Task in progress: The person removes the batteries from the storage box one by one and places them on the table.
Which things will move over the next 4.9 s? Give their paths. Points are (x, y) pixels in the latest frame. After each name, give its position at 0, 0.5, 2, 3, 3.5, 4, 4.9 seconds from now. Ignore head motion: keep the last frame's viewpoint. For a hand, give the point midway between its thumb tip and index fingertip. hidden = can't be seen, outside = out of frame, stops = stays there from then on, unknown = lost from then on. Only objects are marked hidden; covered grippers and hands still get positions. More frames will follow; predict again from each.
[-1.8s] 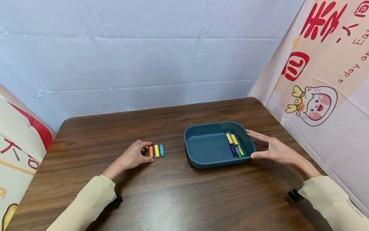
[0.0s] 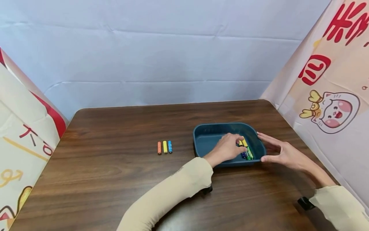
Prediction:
dark blue battery: (243, 154) (243, 152) (244, 152) (235, 146) (209, 135) (174, 136) (153, 146)
left hand: (249, 144) (249, 150) (247, 153) (240, 147) (214, 136) (179, 138) (158, 147)

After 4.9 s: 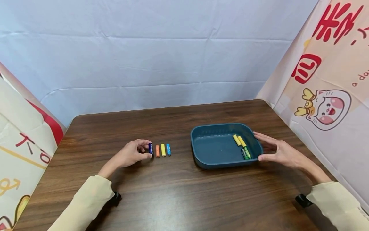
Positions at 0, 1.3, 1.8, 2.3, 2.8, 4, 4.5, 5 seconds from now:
left hand: (156, 150) (158, 152) (158, 152) (157, 148) (182, 138) (247, 146) (250, 154) (250, 154)

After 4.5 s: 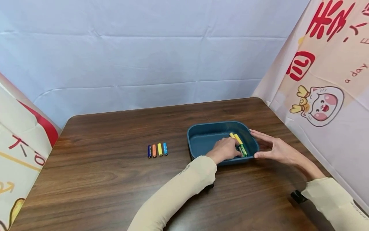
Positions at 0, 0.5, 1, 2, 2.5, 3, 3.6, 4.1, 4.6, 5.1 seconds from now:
black and green battery: (240, 151) (240, 151) (241, 150) (240, 148) (238, 143) (215, 130) (177, 131) (149, 141) (141, 149) (143, 152)
left hand: (246, 152) (246, 152) (246, 153) (247, 151) (244, 147) (221, 132) (182, 133) (155, 142) (147, 150) (148, 152)

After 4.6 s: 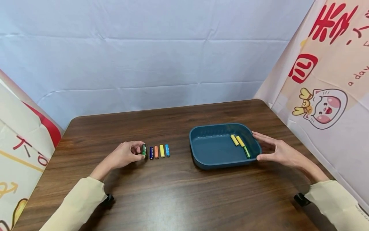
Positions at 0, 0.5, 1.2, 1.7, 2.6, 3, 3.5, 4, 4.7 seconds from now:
left hand: (150, 152) (151, 154) (152, 153) (151, 152) (190, 138) (218, 135) (238, 134) (241, 138) (241, 138)

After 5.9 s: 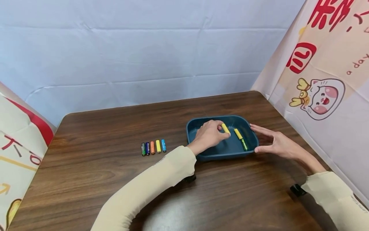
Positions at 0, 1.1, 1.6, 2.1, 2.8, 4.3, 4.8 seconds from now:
yellow battery: (225, 129) (154, 135) (136, 143) (136, 147) stops
left hand: (231, 129) (159, 135) (142, 144) (142, 149) (143, 149) (195, 129) (236, 133)

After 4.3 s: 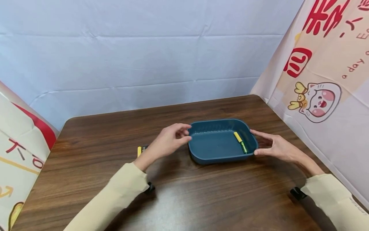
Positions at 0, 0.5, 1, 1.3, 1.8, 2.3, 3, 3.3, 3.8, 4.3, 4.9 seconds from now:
bright green battery: (244, 148) (244, 148) (244, 148) (244, 147) (245, 147) (244, 148) (244, 147) (245, 147) (243, 142) (233, 133) (192, 129)
left hand: (195, 133) (236, 137) (248, 142) (248, 145) (249, 146) (249, 148) (250, 148) (250, 148) (248, 142) (238, 134) (197, 131)

